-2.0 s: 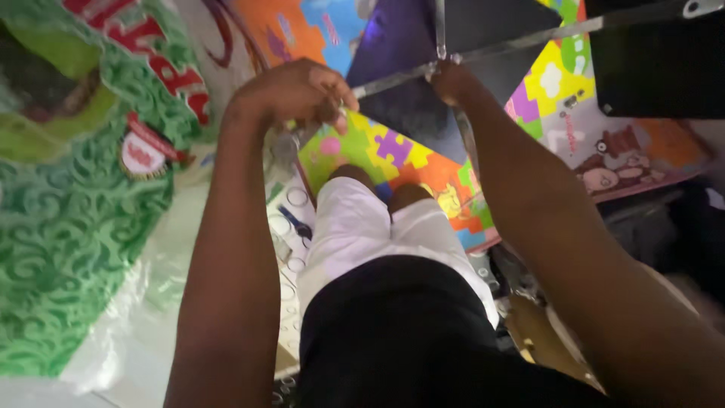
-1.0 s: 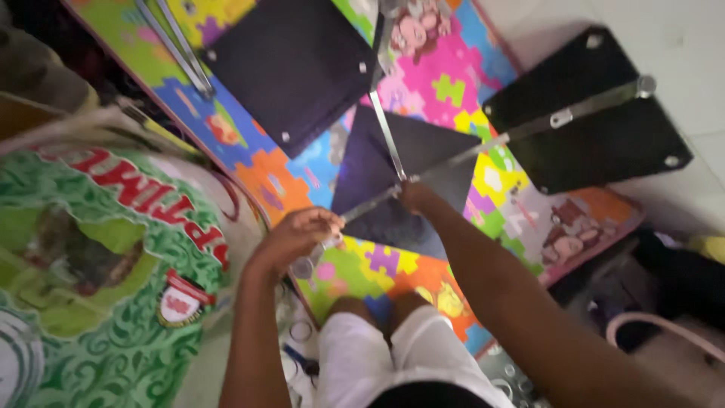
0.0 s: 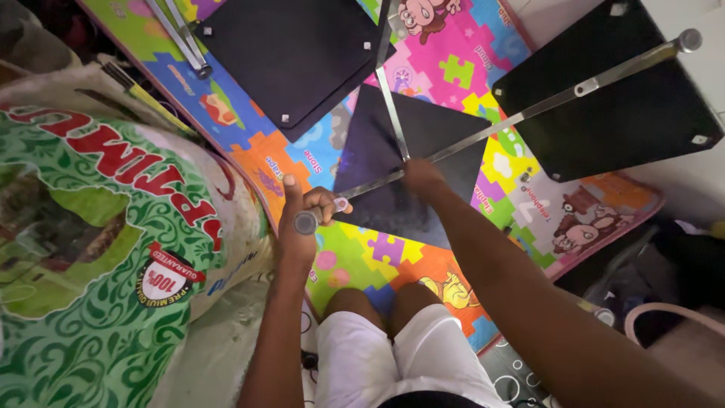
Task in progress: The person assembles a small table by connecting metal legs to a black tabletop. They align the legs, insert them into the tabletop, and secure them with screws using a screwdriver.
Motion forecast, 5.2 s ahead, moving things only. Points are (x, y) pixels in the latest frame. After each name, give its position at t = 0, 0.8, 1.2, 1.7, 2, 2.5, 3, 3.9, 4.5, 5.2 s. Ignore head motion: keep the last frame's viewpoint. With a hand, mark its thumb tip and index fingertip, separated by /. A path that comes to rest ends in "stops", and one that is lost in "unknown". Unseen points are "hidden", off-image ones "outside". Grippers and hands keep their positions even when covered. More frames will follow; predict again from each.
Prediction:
black tabletop with crossed metal legs: (407, 165) (411, 170) (411, 168) (413, 169) (423, 160) (415, 158) (417, 160) (428, 159) (437, 155) (439, 154)
small silver wrench: hidden (408, 199) (415, 201) hidden hidden hidden (469, 157) (469, 148) (469, 153) (437, 195)
left hand: (282, 181)/(326, 220) (289, 182)/(326, 222) (291, 184)/(330, 220) (386, 226)/(385, 227) (477, 226)/(465, 242) (495, 237)/(495, 247) (490, 239)/(494, 248) stops
right hand: (408, 173)/(408, 171) (406, 170)/(409, 174) (405, 168)/(407, 173) (441, 166)/(439, 159) (442, 178)/(431, 166) (432, 176)/(424, 170) (430, 174)/(422, 168) (436, 166)/(435, 165) (438, 169)/(437, 168) (416, 157)/(421, 170)

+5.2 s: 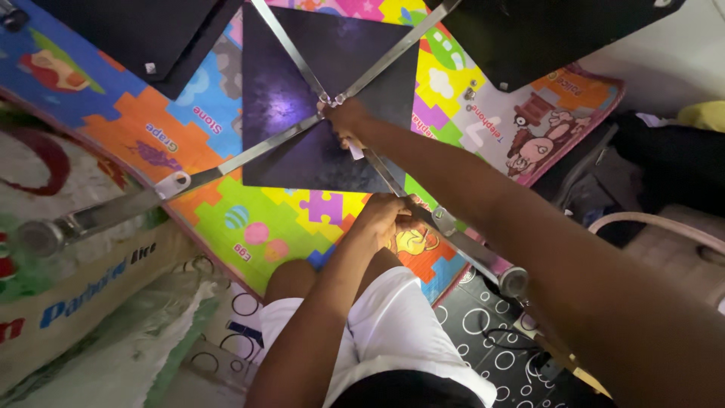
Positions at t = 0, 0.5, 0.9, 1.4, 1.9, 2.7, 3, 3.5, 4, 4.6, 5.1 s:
black tabletop with crossed metal legs: (328, 105) (328, 101) (324, 100) (325, 104) (322, 104) (327, 106) (323, 85) stops
small silver wrench: (355, 148) (354, 126) (373, 84) (360, 74) (371, 92) (371, 83) (337, 106) (496, 112) (533, 123) (475, 120) (489, 97)
left hand: (414, 195)/(417, 204) (408, 190)/(413, 198) (405, 193)/(412, 197) (404, 193)/(410, 200) (405, 194)/(410, 203) (389, 199)/(397, 201) (355, 183)/(363, 180) (270, 160)/(281, 148) (201, 88)/(229, 87) outside outside
right hand: (317, 107)/(330, 121) (325, 114)/(334, 111) (339, 117)/(326, 111) (341, 115)/(341, 111) (341, 121)/(338, 117) (329, 114)/(332, 109) (334, 118)/(328, 101) (475, 101)/(473, 92) (517, 34)/(507, 23) outside outside

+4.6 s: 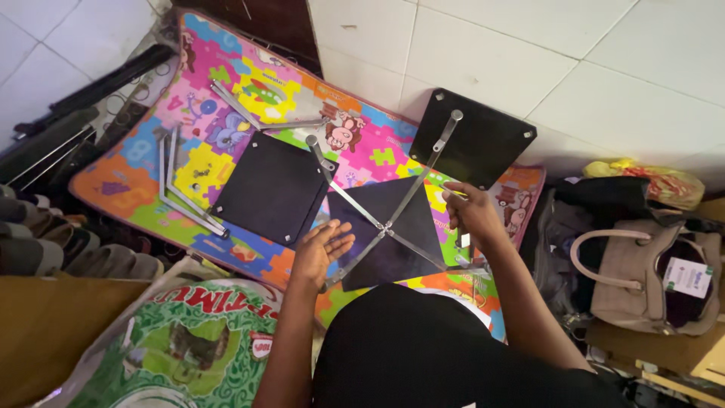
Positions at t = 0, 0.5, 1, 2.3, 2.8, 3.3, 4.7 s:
black square shelf panel: (471, 141) (471, 141) (470, 126) (461, 142) (467, 142) (538, 135) (387, 211)
small silver wrench: (463, 230) (465, 221) (514, 174) (518, 117) (533, 136) (647, 126) (478, 227)
left hand: (332, 225)/(339, 224) (327, 220)/(334, 220) (327, 223)/(334, 223) (395, 185)/(403, 193) (391, 180)/(402, 189) (396, 179)/(404, 190) (325, 226)/(327, 225)
right hand: (446, 195)/(443, 189) (453, 185)/(451, 179) (498, 139)/(497, 135) (476, 131)/(482, 123) (484, 132)/(491, 130) (557, 120)/(574, 114) (445, 194)/(447, 201)

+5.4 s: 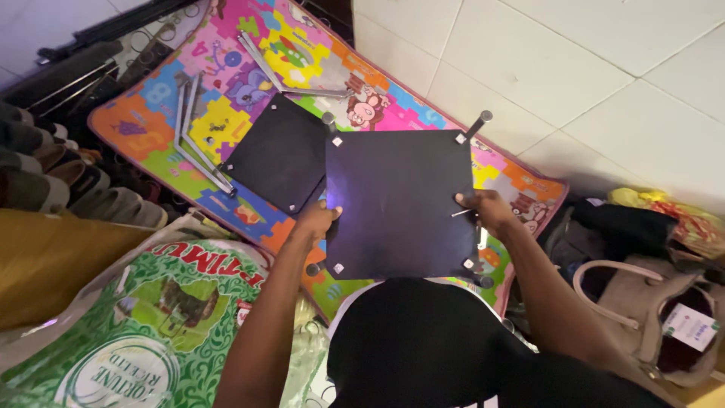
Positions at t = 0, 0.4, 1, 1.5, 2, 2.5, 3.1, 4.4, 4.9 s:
black square shelf panel: (400, 204) (398, 208) (397, 207) (399, 207) (398, 205) (403, 204) (410, 198) (415, 169) (411, 173)
small silver wrench: (483, 233) (476, 236) (477, 236) (478, 241) (476, 239) (491, 262) (495, 294) (490, 261) (491, 265)
left hand: (340, 208)/(343, 208) (341, 213)/(344, 213) (339, 219)/(342, 215) (339, 242)/(342, 248) (343, 260)/(346, 257) (355, 258)/(356, 255) (364, 257)/(361, 253) (365, 222)/(363, 216) (365, 225)/(363, 217)
right hand: (458, 196)/(457, 204) (451, 200)/(449, 207) (449, 203)/(456, 214) (453, 199)/(452, 202) (452, 195)/(457, 202) (468, 216)/(470, 232) (469, 250)/(471, 252) (472, 220)/(476, 221) (475, 221)/(474, 228)

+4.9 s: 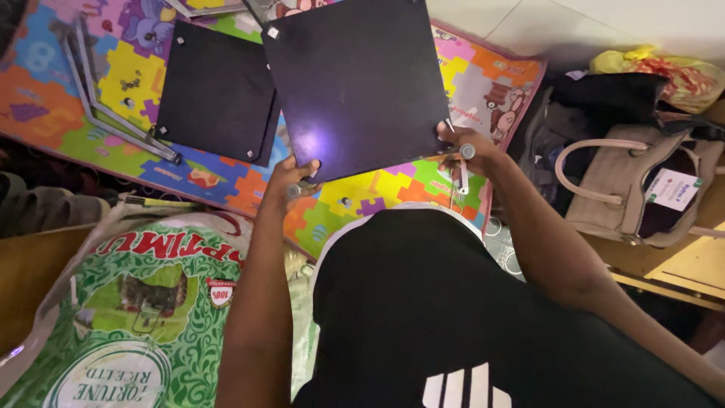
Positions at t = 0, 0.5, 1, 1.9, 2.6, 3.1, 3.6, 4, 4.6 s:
small silver wrench: (463, 176) (461, 182) (471, 178) (470, 139) (456, 130) (450, 136) stops
left hand: (318, 161)/(316, 153) (312, 160)/(313, 152) (307, 157)/(307, 152) (301, 162)/(302, 160) (309, 162)/(309, 158) (308, 162)/(309, 154) (307, 152)/(304, 142) (304, 138)/(289, 129) (304, 138)/(294, 127)
right hand: (440, 131)/(440, 139) (443, 129)/(443, 144) (438, 129)/(437, 146) (429, 99)/(438, 103) (431, 96)/(439, 96) (428, 101)/(435, 102) stops

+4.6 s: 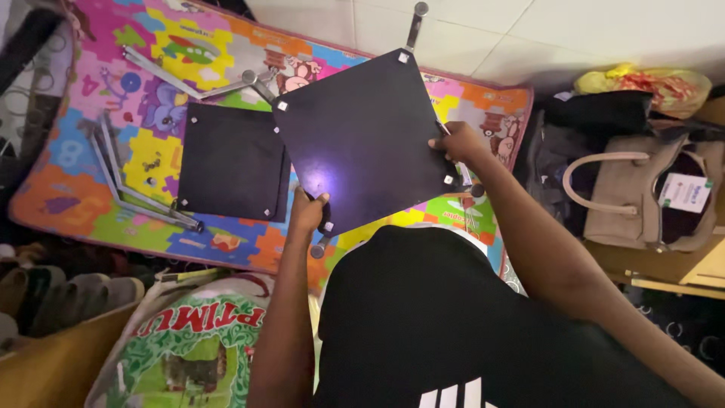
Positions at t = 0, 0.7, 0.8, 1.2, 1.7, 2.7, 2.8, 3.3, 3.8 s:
black square shelf panel: (366, 142) (353, 142) (349, 144) (353, 127) (360, 117) (370, 129) (370, 127) (364, 139) (357, 139)
small silver wrench: (464, 175) (481, 166) (481, 170) (467, 168) (442, 151) hidden hidden hidden (438, 160)
left hand: (326, 194)/(315, 185) (319, 199)/(309, 191) (317, 199)/(305, 194) (324, 183)/(308, 172) (334, 167)/(318, 155) (331, 177)/(323, 172) (331, 176)/(323, 170) (326, 190)/(312, 182) (325, 185)/(317, 180)
right hand: (431, 144)/(442, 143) (476, 137)/(469, 137) (479, 143)/(473, 145) (462, 143)/(459, 144) (445, 136)/(452, 137) (448, 80)/(449, 84) (448, 88)/(448, 93) (463, 100)/(465, 103) (447, 107)/(450, 105)

